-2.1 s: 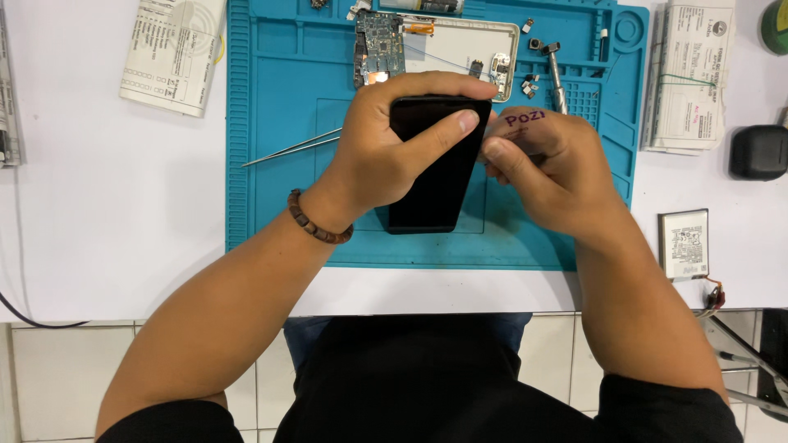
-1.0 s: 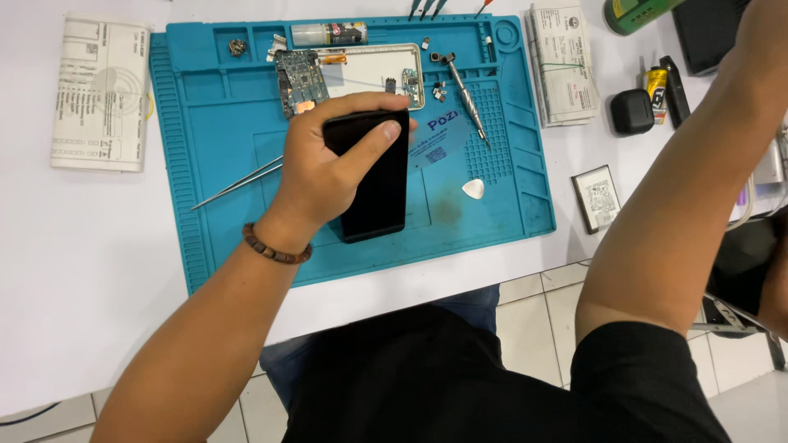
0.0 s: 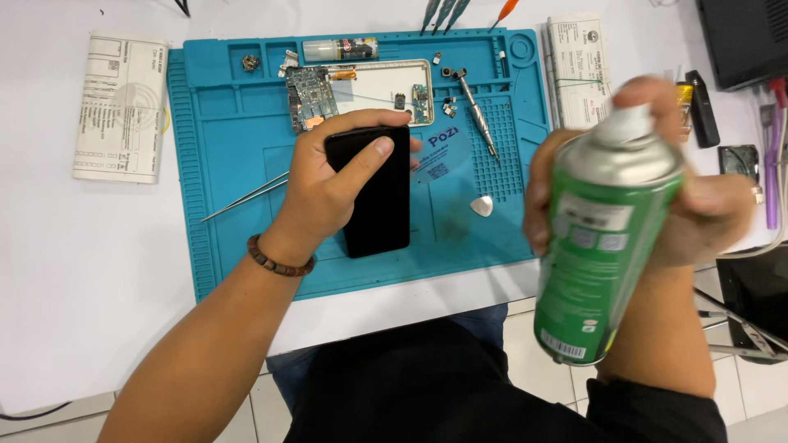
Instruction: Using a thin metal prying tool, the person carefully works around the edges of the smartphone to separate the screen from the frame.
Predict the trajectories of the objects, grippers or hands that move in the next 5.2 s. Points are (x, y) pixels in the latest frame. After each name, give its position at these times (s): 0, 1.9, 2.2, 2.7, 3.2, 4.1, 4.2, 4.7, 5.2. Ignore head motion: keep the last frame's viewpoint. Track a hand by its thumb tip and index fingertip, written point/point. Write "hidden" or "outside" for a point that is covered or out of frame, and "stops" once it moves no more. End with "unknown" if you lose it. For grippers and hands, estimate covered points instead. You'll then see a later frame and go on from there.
green spray can: (600, 246) hidden hidden (599, 50) stops
left hand: (392, 151)/(410, 132) (394, 152)/(412, 131) (387, 169)/(412, 129) (403, 156)/(413, 130) (400, 151)/(408, 127) stops

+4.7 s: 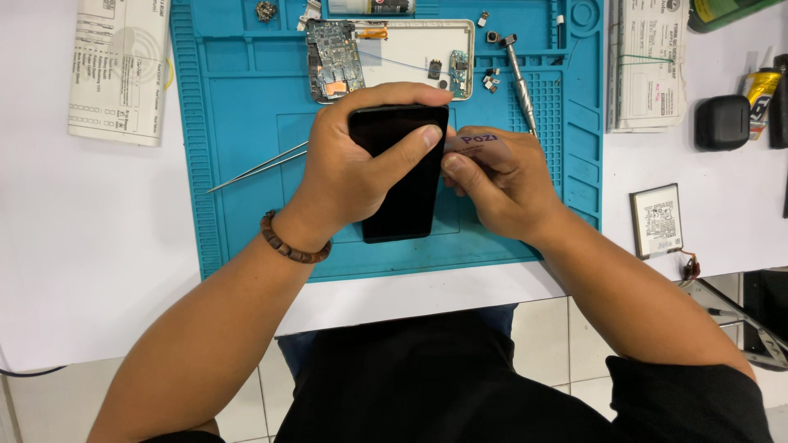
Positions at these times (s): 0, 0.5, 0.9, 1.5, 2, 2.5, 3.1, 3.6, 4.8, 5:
thin Pozi prying card: (475, 148) (469, 146) (471, 150) (470, 150) (466, 152) (464, 154) stops
right hand: (451, 161)/(439, 164) (449, 165)/(442, 179) (450, 168)/(440, 176) (449, 170)/(441, 176) (448, 172)/(438, 181) (447, 174)/(442, 187) (445, 178)/(441, 186) (444, 185)/(438, 193) stops

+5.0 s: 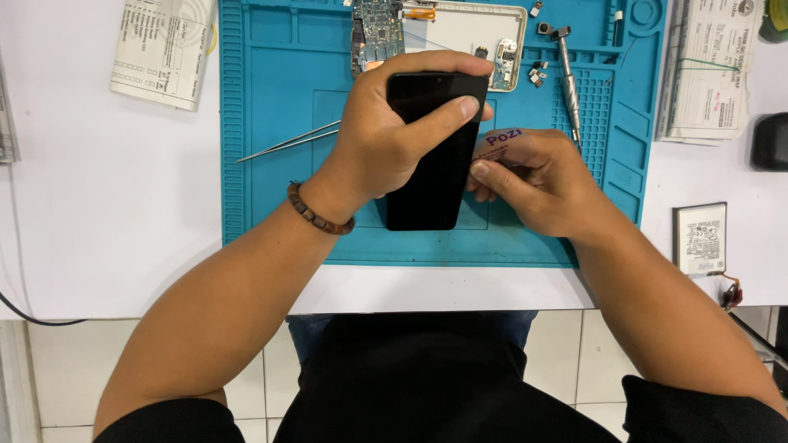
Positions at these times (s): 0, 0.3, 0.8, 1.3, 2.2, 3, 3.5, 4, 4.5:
thin Pozi prying card: (497, 146) (500, 147) (497, 151) (497, 154) (494, 157) (495, 160) (494, 164) stops
right hand: (475, 176)/(465, 182) (475, 177)/(467, 185) (474, 180)/(464, 188) (473, 183)/(465, 193) (474, 189)/(469, 200) (476, 190)/(471, 201) (474, 197)/(467, 201) (474, 200)/(465, 204) (473, 203)/(463, 204)

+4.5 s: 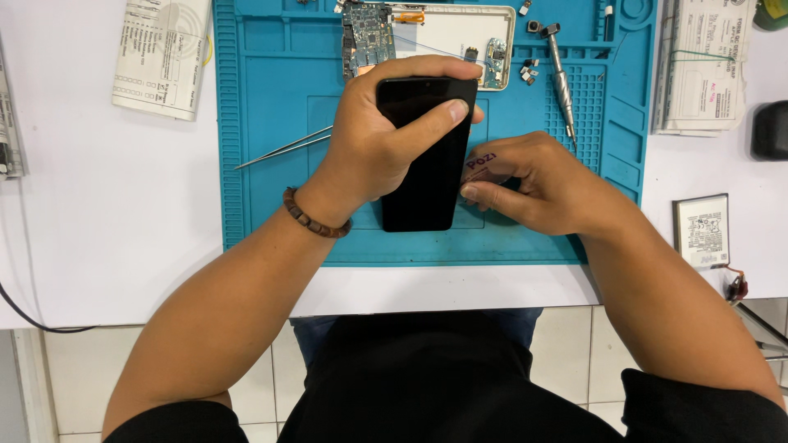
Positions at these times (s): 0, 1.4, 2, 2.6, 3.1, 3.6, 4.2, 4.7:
black smartphone: (422, 154) (421, 154) (419, 154) (427, 168) (428, 178) (431, 185) (432, 188) (432, 193)
thin Pozi prying card: (481, 167) (476, 173) (473, 168) (496, 105) (493, 81) (493, 98) (492, 96) (485, 97)
left hand: (463, 114)/(480, 83) (461, 115)/(479, 85) (460, 113)/(474, 82) (460, 114)/(470, 105) (455, 122)/(466, 123) (470, 131)/(475, 135) (473, 141)/(476, 143) (476, 147)/(477, 152)
right hand: (464, 202)/(455, 203) (464, 203)/(460, 208) (462, 196)/(463, 203) (504, 94)/(506, 129) (508, 88)/(504, 120) (499, 94)/(503, 126) (503, 89)/(502, 121) (498, 93)/(502, 125)

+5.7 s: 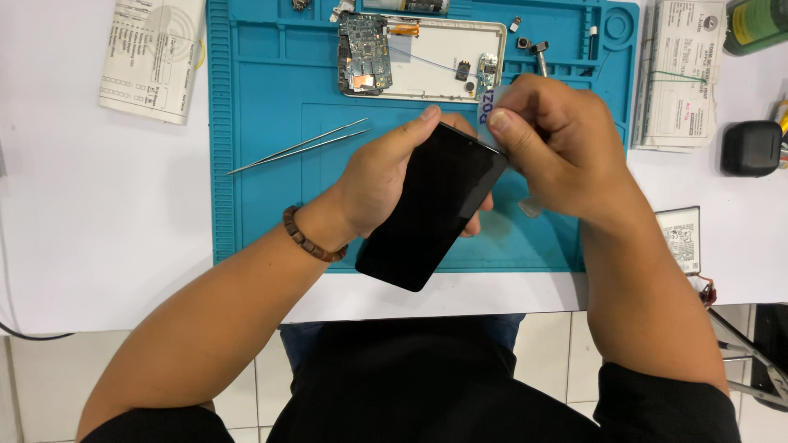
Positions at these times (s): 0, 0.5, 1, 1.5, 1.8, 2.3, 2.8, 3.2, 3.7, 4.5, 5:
black smartphone: (431, 206) (418, 200) (435, 201) (443, 181) (436, 188) (431, 185) (434, 180) (424, 183) (423, 188) (419, 189) (408, 189)
thin Pozi prying card: (490, 112) (481, 105) (483, 113) (480, 100) (477, 104) (469, 103) (470, 104) (463, 101) (460, 105) (472, 103) (459, 104)
left hand: (441, 112)/(483, 163) (436, 106)/(473, 166) (452, 101)/(492, 161) (454, 100)/(511, 143) (445, 99)/(500, 143) (449, 90)/(496, 141) (461, 91)/(501, 151) (456, 103)/(498, 151) (452, 102)/(500, 150) (439, 100)/(487, 149) (433, 97)/(483, 144)
right hand: (499, 121)/(505, 141) (490, 110)/(485, 133) (492, 111)/(488, 134) (490, 106)/(482, 131) (489, 108)/(480, 134) (481, 104)/(473, 130) (481, 104)/(474, 135) (474, 100)/(464, 126) (468, 102)/(464, 129) (483, 132)/(482, 149) (466, 114)/(462, 135)

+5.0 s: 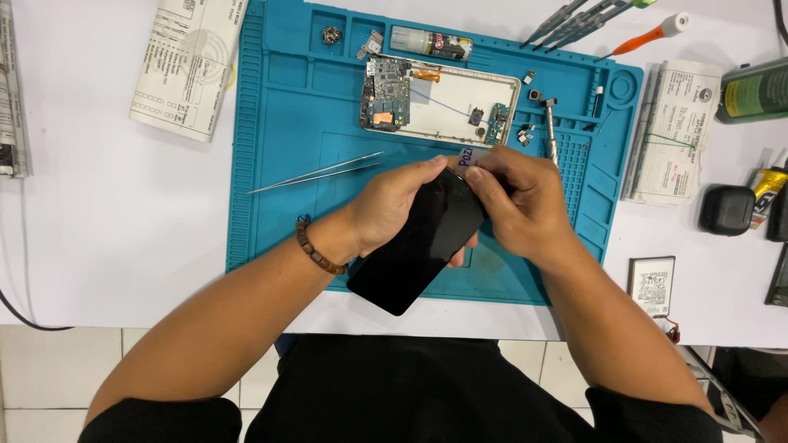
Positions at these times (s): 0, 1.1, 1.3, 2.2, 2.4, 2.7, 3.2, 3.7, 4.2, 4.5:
black smartphone: (417, 240) (420, 244) (420, 243) (419, 244) (419, 244) (422, 242) (440, 229) (437, 231) (438, 237) (425, 237)
left hand: (449, 164)/(487, 207) (454, 165)/(495, 215) (456, 165)/(498, 216) (458, 160)/(501, 215) (461, 160)/(504, 218) (463, 159)/(505, 219) (462, 163)/(493, 227) (459, 168)/(495, 211) (462, 171)/(500, 209) (455, 175)/(492, 217)

